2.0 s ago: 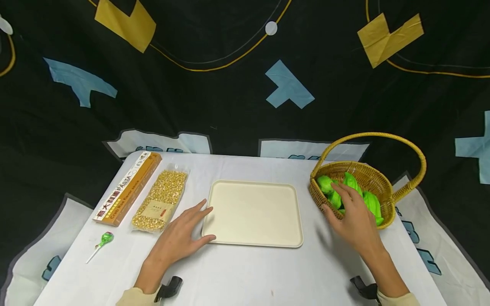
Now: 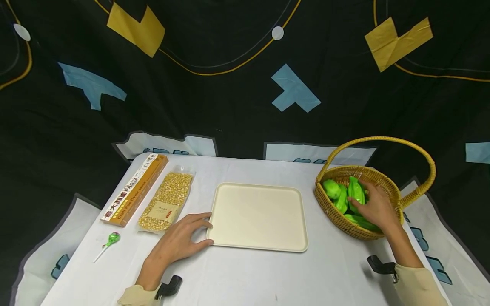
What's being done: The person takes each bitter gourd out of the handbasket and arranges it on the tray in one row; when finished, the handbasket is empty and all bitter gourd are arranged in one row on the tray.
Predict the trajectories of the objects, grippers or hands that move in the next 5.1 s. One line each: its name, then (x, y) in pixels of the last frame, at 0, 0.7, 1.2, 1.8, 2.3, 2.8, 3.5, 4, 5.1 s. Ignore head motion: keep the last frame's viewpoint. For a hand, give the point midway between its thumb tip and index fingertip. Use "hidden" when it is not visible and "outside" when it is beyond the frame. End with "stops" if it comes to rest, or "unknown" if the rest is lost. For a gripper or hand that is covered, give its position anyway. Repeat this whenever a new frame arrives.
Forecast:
green bitter gourd: (355, 195) (358, 193) (355, 190) (337, 188) (315, 189) (294, 193) (272, 197) (260, 200) (234, 200)
right hand: (347, 190) (351, 191) (349, 188) (330, 187) (309, 188) (288, 192) (267, 194) (254, 195) (227, 194)

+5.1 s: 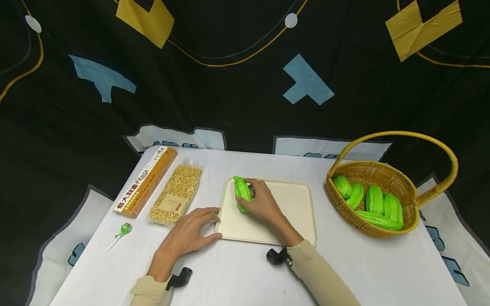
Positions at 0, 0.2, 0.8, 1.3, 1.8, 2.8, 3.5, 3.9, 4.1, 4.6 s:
green bitter gourd: (243, 195) (239, 193) (232, 192) (234, 192) stops
right hand: (235, 189) (232, 187) (225, 186) (227, 187) (235, 187) (273, 180) (302, 180) (321, 177) (326, 176) (336, 172)

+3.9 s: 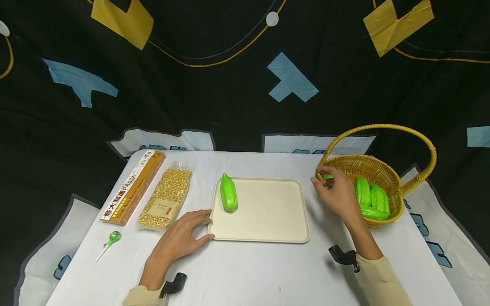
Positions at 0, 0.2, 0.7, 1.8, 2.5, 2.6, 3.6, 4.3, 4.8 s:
green bitter gourd: (328, 178) (328, 178) (328, 178) (330, 181) (332, 182) (333, 184) (341, 185) (328, 182) (314, 185)
right hand: (309, 174) (314, 172) (324, 168) (324, 170) (327, 173) (327, 174) (335, 179) (323, 177) (310, 181)

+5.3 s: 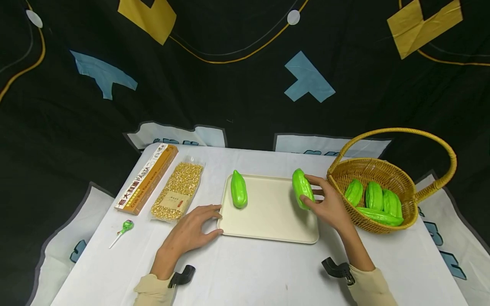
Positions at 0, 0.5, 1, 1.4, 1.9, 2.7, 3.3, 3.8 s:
green bitter gourd: (302, 189) (278, 191) (261, 192) (255, 194) (250, 192) stops
right hand: (296, 186) (272, 189) (254, 188) (248, 190) (244, 188) (252, 185) (280, 178) (306, 176)

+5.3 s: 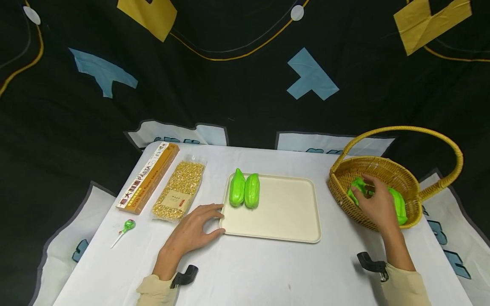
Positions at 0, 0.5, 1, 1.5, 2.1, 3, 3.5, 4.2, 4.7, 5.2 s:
green bitter gourd: (356, 190) (356, 190) (354, 187) (350, 186) (356, 182) (356, 179) (350, 181) (320, 190) (302, 194) (288, 196)
right hand: (351, 181) (352, 181) (348, 182) (345, 182) (350, 177) (351, 175) (344, 178) (315, 186) (297, 190) (282, 191)

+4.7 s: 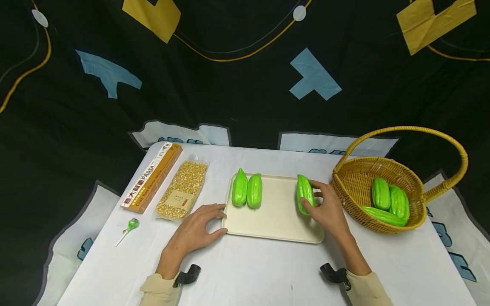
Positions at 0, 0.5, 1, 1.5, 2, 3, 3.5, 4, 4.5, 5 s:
green bitter gourd: (305, 195) (290, 196) (281, 196) (273, 194) (269, 193) stops
right hand: (299, 190) (284, 191) (275, 190) (267, 188) (263, 187) (271, 187) (286, 183) (311, 178) (338, 178) (352, 181)

